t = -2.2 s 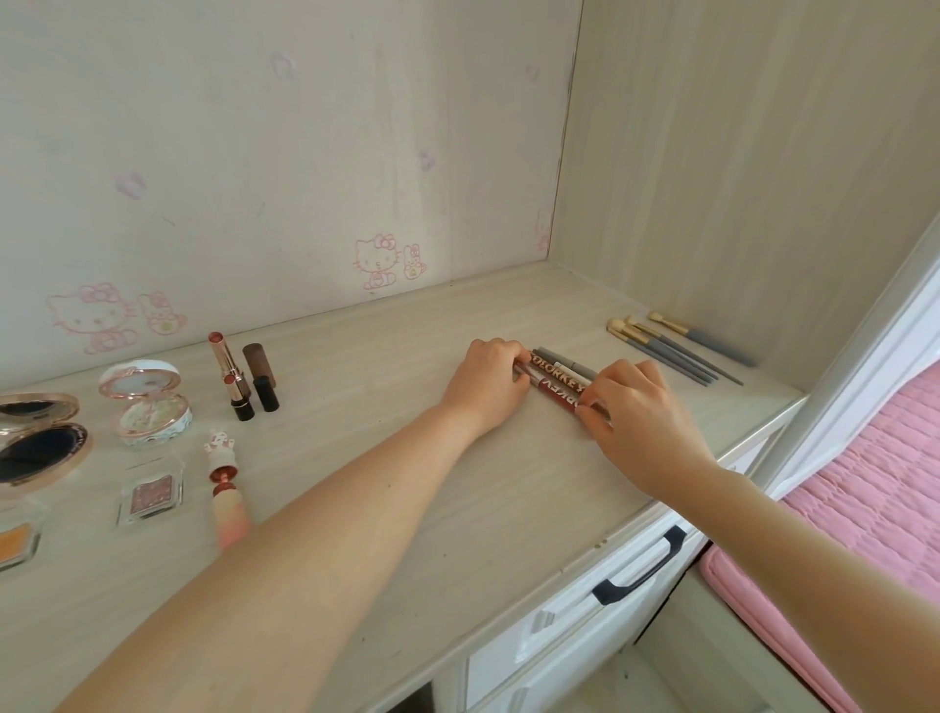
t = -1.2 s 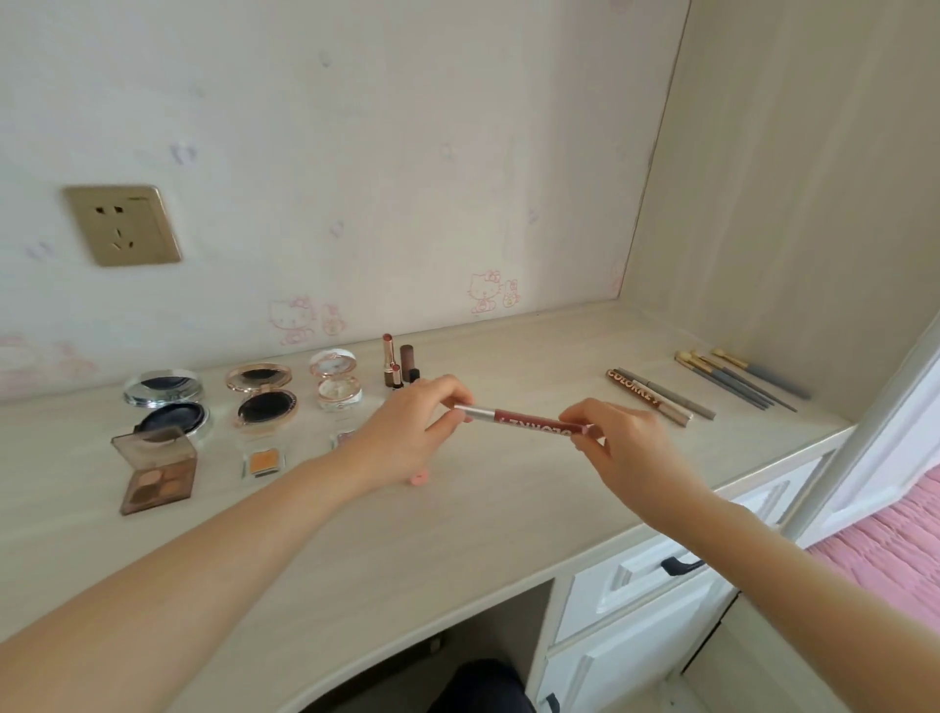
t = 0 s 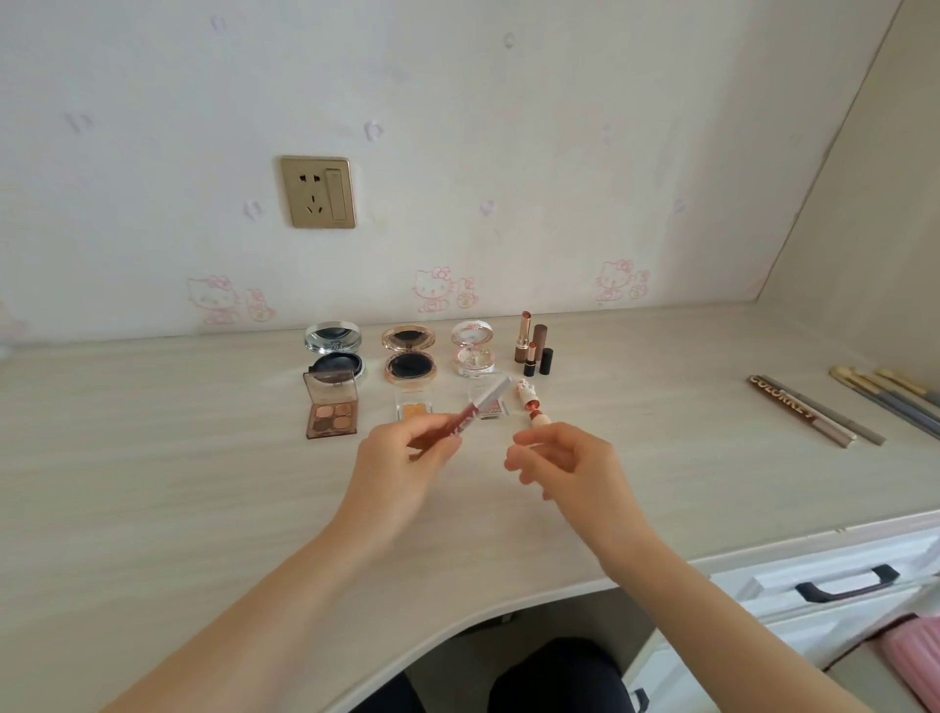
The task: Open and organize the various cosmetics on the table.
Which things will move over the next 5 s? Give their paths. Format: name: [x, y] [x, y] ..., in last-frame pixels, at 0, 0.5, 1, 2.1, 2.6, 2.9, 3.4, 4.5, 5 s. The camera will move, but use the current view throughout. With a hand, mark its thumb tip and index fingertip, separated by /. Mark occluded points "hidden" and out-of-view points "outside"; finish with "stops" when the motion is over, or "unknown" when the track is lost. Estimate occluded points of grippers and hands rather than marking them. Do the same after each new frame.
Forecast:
red lip gloss with silver cap: [464, 420] [456, 452] [458, 462] [459, 460] [456, 457] [459, 456] [457, 454] [546, 434] [605, 436]
left hand: [459, 437]/[471, 419] [435, 468]/[442, 446] [438, 472]/[446, 455] [434, 470]/[443, 452] [432, 468]/[442, 449] [431, 468]/[442, 449] [429, 467]/[440, 448] [546, 484]/[559, 456] [636, 510]/[625, 458]
right hand: [511, 446]/[513, 440] [486, 426]/[479, 444] [494, 417]/[481, 442] [501, 456]/[490, 447] [488, 441]/[491, 435] [492, 456]/[493, 438] [492, 436]/[488, 443] [580, 381]/[558, 361] [604, 360]/[590, 352]

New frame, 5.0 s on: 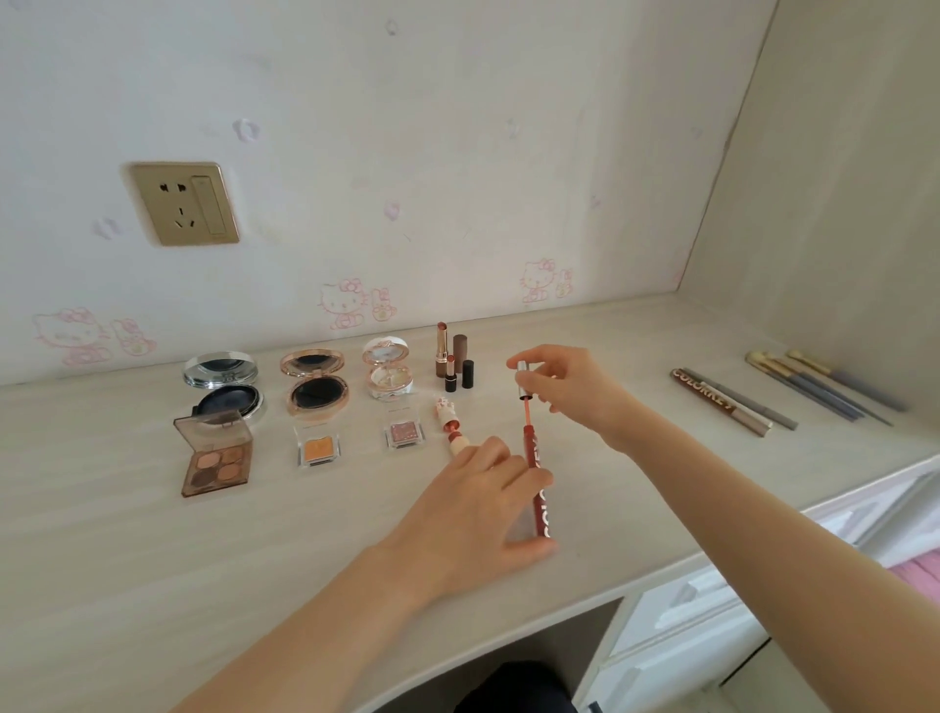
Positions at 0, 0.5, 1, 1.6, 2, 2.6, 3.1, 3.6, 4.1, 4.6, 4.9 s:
red lip gloss with silver cap: [532, 450] [512, 431] [487, 432] [478, 430] [485, 431] [436, 474] stops
brown Colorkey lip gloss with gold cap: [720, 401] [720, 401] [720, 401] [720, 401] [720, 401] [720, 401] [723, 400] [718, 404] [704, 419] [643, 409] [564, 423]
left hand: [558, 538]/[547, 479] [544, 514]/[524, 463] [533, 514]/[510, 470] [534, 508]/[509, 469] [537, 505]/[516, 455] [632, 433]/[621, 412] [674, 389]/[667, 362] [669, 391]/[670, 358] [643, 405]/[656, 396] [585, 409]/[595, 403] [533, 435]/[538, 423]
right hand: [520, 371]/[505, 364] [497, 369]/[488, 364] [468, 391]/[464, 382] [463, 386]/[456, 389] [528, 398]/[515, 394] [707, 433]/[689, 420] [763, 413]/[761, 402] [743, 419]/[747, 408] [739, 424]/[734, 420] [686, 408]/[680, 404] [600, 411]/[589, 418]

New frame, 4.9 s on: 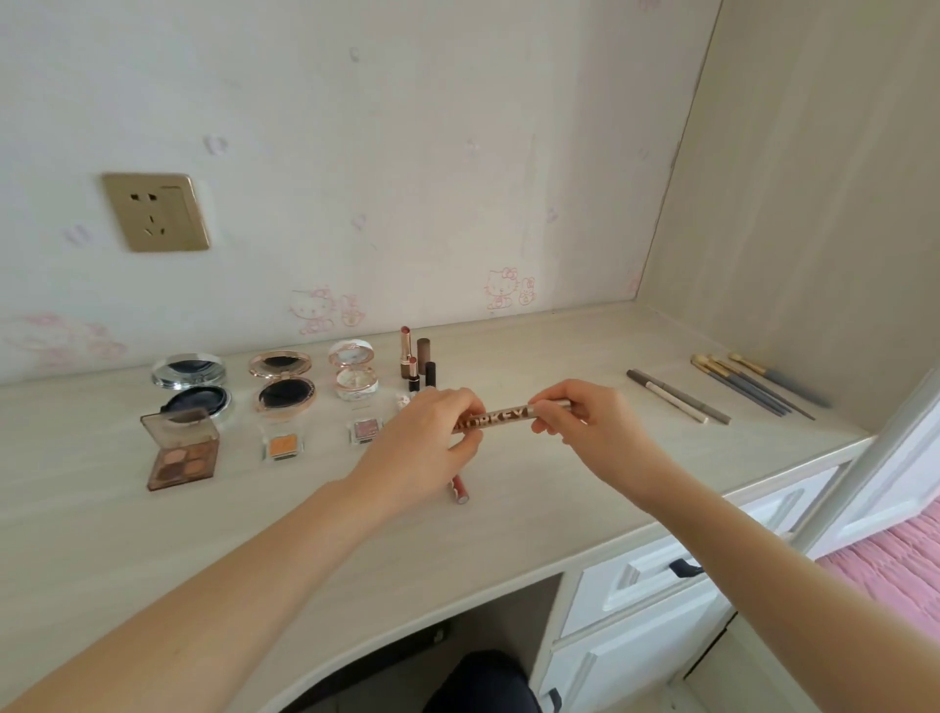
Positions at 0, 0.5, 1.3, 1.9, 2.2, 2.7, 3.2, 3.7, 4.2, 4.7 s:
brown Colorkey lip gloss with gold cap: [507, 416] [383, 441] [322, 493] [323, 497] [323, 498] [322, 498] [323, 493] [321, 489] [324, 471] [371, 471]
left hand: [478, 428]/[483, 417] [379, 451]/[383, 437] [311, 500]/[321, 488] [313, 513]/[316, 486] [315, 514]/[319, 486] [312, 514]/[314, 484] [312, 511]/[314, 482] [306, 508]/[308, 481] [292, 506]/[303, 471] [343, 529]/[355, 485]
right hand: [538, 404]/[528, 411] [423, 401]/[408, 439] [343, 467]/[336, 485] [356, 479]/[340, 480] [345, 470]/[342, 483] [353, 478]/[345, 480] [355, 486]/[354, 463] [357, 480]/[345, 453] [380, 440]/[365, 423] [423, 404]/[410, 386]

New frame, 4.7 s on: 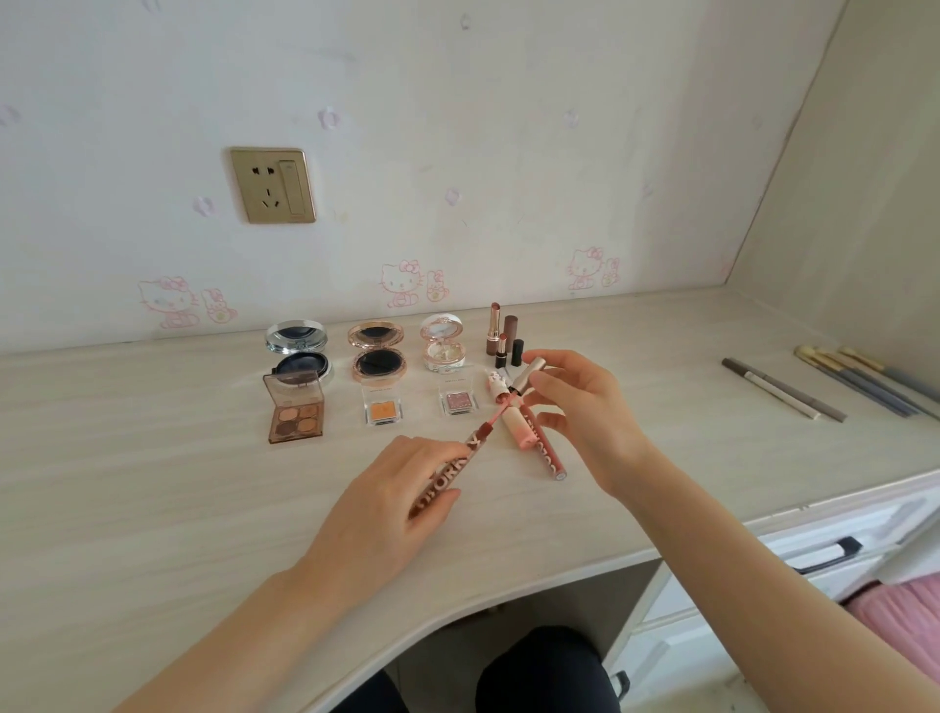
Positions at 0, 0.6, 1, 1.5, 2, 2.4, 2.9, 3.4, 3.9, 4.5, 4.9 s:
brown Colorkey lip gloss with gold cap: [476, 440] [593, 432] [590, 410] [563, 424] [553, 427] [553, 427] [561, 447] [554, 427] stops
left hand: [460, 491]/[472, 451] [614, 536]/[613, 456] [613, 489]/[602, 430] [604, 477]/[581, 427] [599, 471]/[575, 427] [599, 471]/[574, 424] [605, 463]/[584, 416] [655, 431]/[663, 415] [719, 397]/[729, 390] [742, 371]/[745, 360] [724, 368]/[728, 372]
right hand: [533, 378]/[520, 359] [603, 346]/[587, 335] [589, 334]/[578, 323] [534, 353]/[531, 352] [519, 368]/[515, 367] [523, 363]/[519, 361] [592, 401]/[579, 386] [718, 446]/[700, 431] [810, 430]/[791, 416] [805, 398]/[798, 392] [802, 399]/[800, 397]

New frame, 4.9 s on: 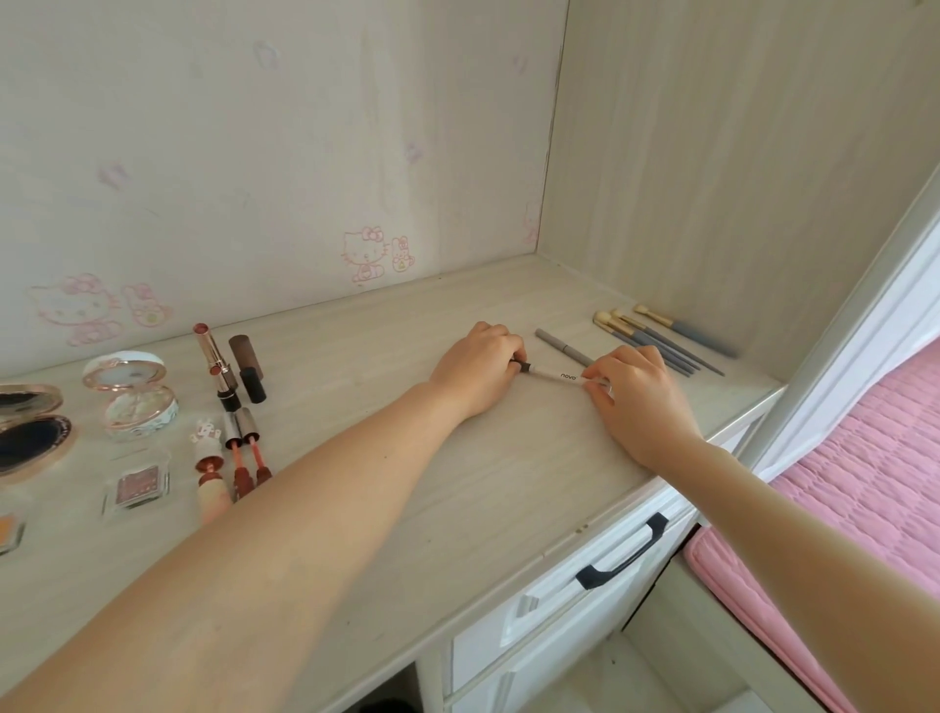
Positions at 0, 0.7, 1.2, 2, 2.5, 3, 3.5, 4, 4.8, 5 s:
white eyeliner pen: [560, 376] [471, 407] [296, 483] [1, 595] outside [40, 616] [26, 631] [11, 647] [46, 569] [88, 549]
dark grey eyeliner cap: [523, 366] [420, 397] [235, 469] outside outside [96, 598] [54, 622] [78, 617] [205, 539] [252, 509]
left hand: [512, 356]/[520, 358] [416, 398]/[424, 395] [218, 477]/[240, 467] outside outside [1, 643]/[19, 618] outside/[1, 646] outside outside/[30, 575] [62, 581]/[70, 534]
right hand: [589, 380]/[589, 376] [520, 413]/[510, 404] [362, 500]/[353, 482] [25, 671]/[33, 634] outside [48, 619]/[49, 601] [85, 636]/[41, 627] [88, 641]/[51, 630] [171, 572]/[169, 528] [222, 542]/[226, 502]

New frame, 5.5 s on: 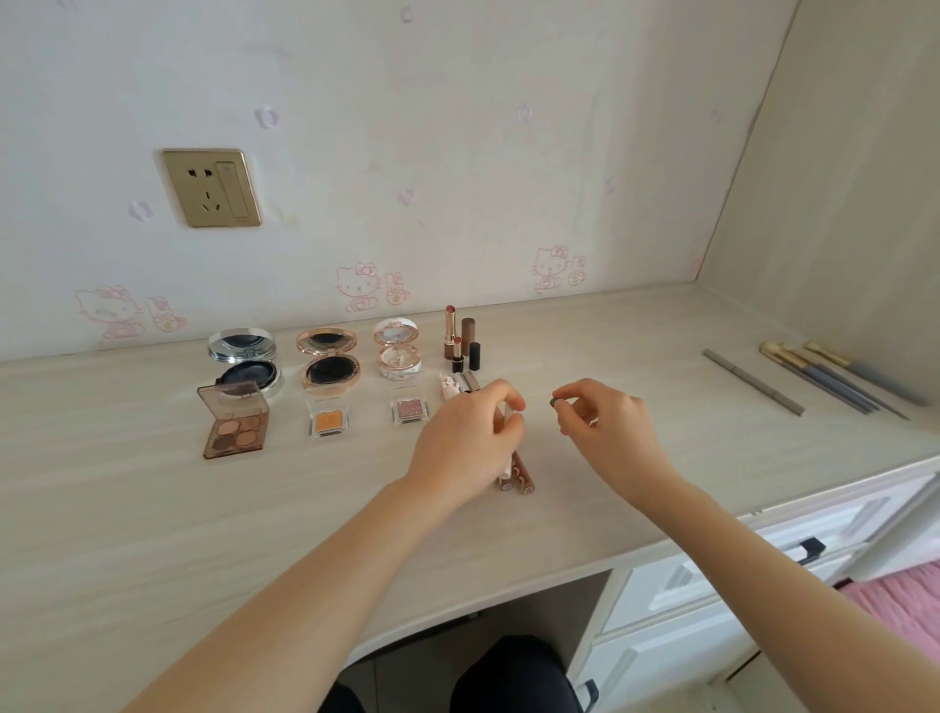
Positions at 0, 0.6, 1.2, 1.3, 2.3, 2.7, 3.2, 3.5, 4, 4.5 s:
white eyeliner pen: [504, 412] [544, 456] [519, 436] [518, 437] [515, 415] stops
dark grey eyeliner cap: [557, 403] [567, 411] [543, 422] [533, 421] [512, 417] [512, 417] [512, 417] [512, 417] hidden hidden
slim grey eyebrow pencil: [752, 381] [752, 381] [752, 381] [752, 381] [752, 381] [752, 381] [764, 384] [750, 386] [711, 400] [617, 397]
left hand: [514, 412]/[525, 409] [552, 410]/[530, 408] [544, 448]/[527, 412] [541, 446]/[523, 415] [604, 404]/[609, 384] [678, 383]/[691, 367] [735, 368]/[740, 357] [713, 370]/[726, 369] [660, 381]/[668, 386] [571, 389]/[578, 388]
right hand: [561, 403]/[554, 399] [564, 409]/[569, 404] [554, 425]/[543, 416] [542, 425]/[535, 418] [649, 409]/[639, 389] [746, 402]/[737, 385] [783, 396]/[778, 393] [780, 395]/[768, 392] [754, 412]/[745, 410] [682, 406]/[667, 401]

